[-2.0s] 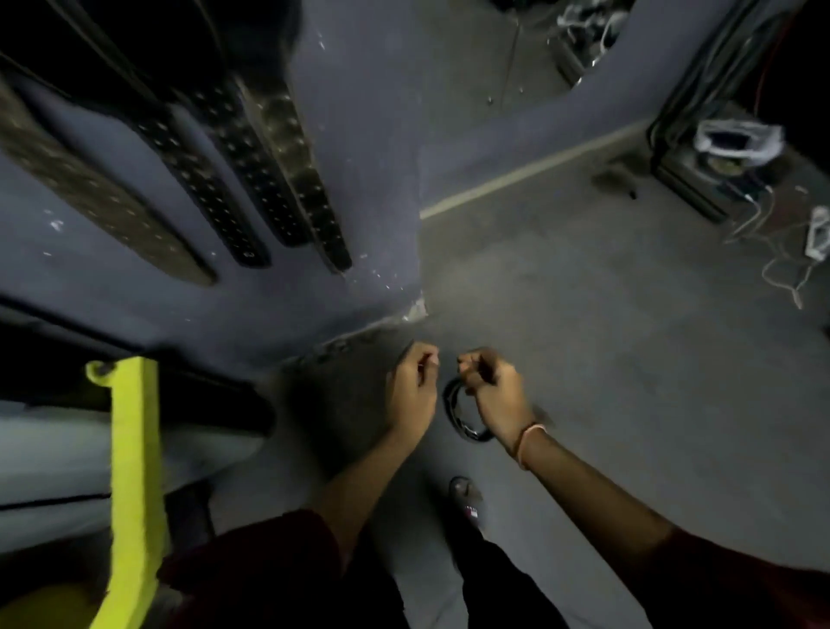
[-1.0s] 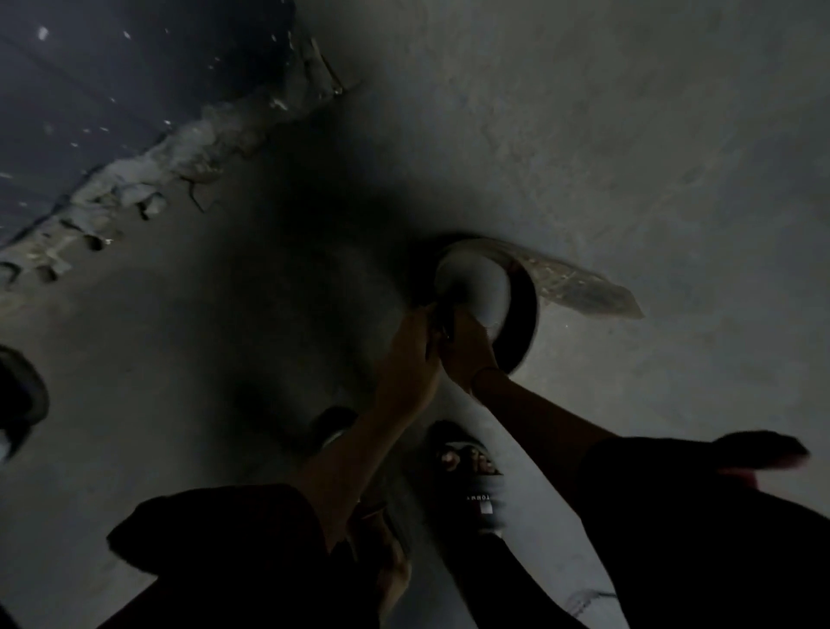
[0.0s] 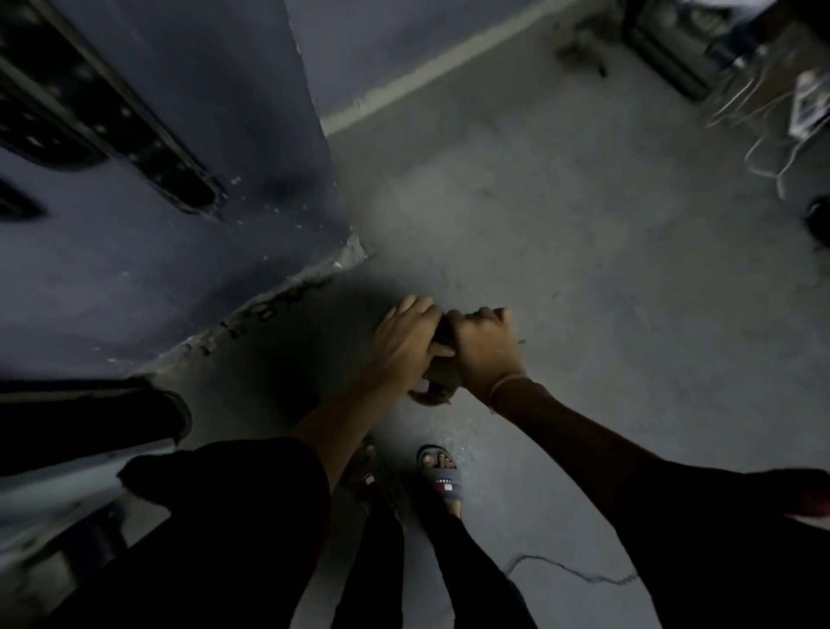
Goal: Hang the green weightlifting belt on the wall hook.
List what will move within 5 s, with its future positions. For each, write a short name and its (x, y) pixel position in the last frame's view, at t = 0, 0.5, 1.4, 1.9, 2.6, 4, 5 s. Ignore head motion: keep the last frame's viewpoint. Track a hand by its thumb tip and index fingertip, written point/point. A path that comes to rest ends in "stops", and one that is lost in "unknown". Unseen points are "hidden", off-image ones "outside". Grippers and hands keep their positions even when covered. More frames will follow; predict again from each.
left hand: (449, 345)/(440, 325) (406, 179)/(357, 206) unknown
right hand: (441, 339)/(452, 326) (410, 150)/(353, 67) unknown

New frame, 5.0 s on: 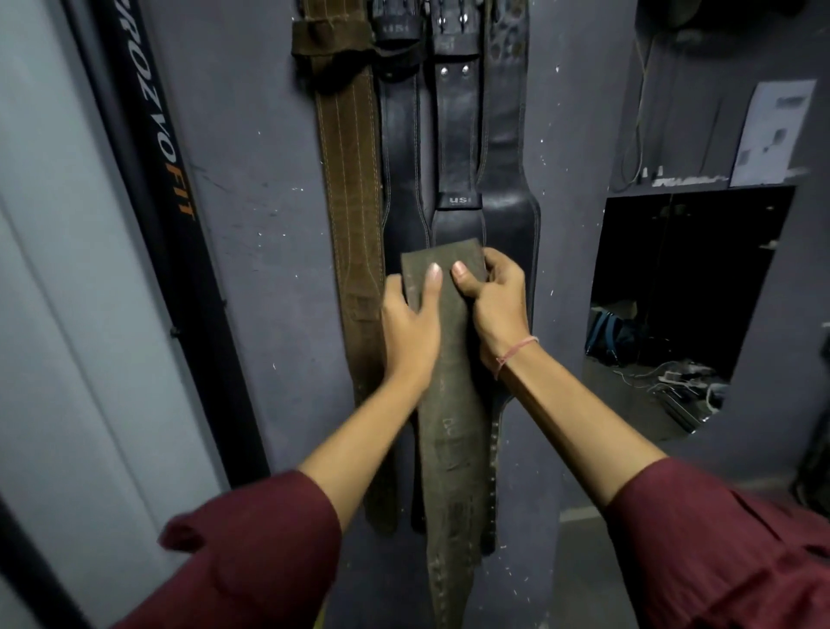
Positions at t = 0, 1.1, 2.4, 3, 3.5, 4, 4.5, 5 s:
green weightlifting belt: (453, 409) (458, 411) (458, 407) (453, 400) (479, 401) (472, 405) (450, 371) (400, 260)
left hand: (436, 271)/(435, 284) (433, 322)/(436, 321) (423, 260)/(415, 262) (446, 260)/(407, 257) (456, 306)/(454, 315) (423, 231)/(455, 254) (384, 209)/(408, 226) (315, 94)/(343, 118)
right hand: (454, 267)/(451, 263) (444, 277)/(440, 267) (453, 325)/(452, 308) (449, 281)/(449, 272) (480, 287)/(483, 266) (472, 296)/(472, 283) (480, 218)/(461, 230) (416, 101)/(397, 117)

